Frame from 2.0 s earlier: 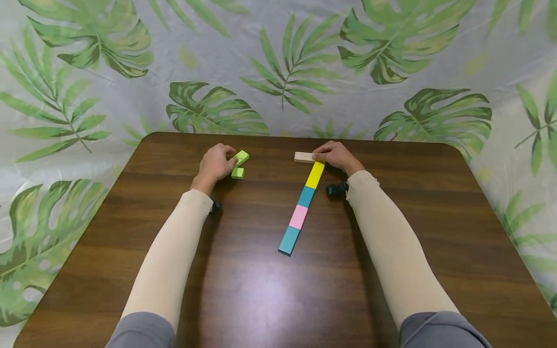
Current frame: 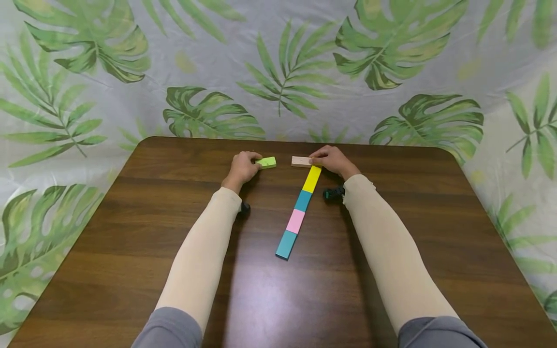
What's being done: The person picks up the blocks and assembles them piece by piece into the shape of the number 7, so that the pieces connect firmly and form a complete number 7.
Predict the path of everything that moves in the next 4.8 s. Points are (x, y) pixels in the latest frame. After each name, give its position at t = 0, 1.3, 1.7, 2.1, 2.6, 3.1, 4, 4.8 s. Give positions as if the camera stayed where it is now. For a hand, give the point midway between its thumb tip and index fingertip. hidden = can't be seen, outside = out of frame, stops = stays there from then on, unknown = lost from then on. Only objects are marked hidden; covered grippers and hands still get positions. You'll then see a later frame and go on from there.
long lime green block: (266, 162) (273, 163) (278, 163) stops
left hand: (266, 161) (273, 161) (278, 160) (281, 159) (282, 159) (282, 158) (279, 155) (250, 165)

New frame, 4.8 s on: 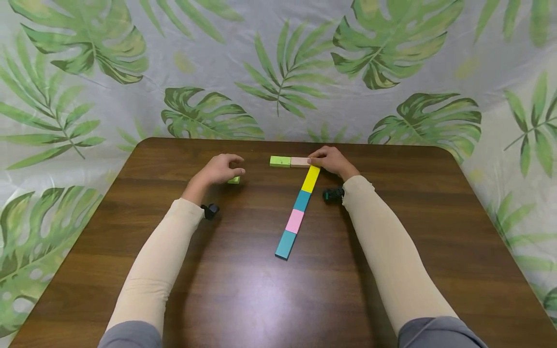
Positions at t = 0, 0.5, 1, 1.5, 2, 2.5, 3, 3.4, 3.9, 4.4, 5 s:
small lime green square block: (234, 180) (233, 178) (234, 177) (233, 177) (232, 178) (233, 177) (239, 171) (244, 167) (254, 163) (258, 161) (266, 161)
left hand: (248, 165) (241, 174) (239, 175) (239, 176) (236, 177) (237, 176) (243, 169) (248, 165) (258, 161) (261, 160) (268, 159)

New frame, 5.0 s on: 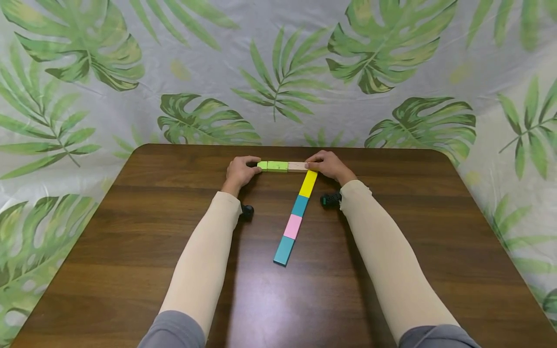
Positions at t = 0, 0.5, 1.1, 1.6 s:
left hand: (265, 164) (265, 164) (263, 163) (245, 173)
right hand: (309, 165) (309, 165) (310, 163) (321, 159)

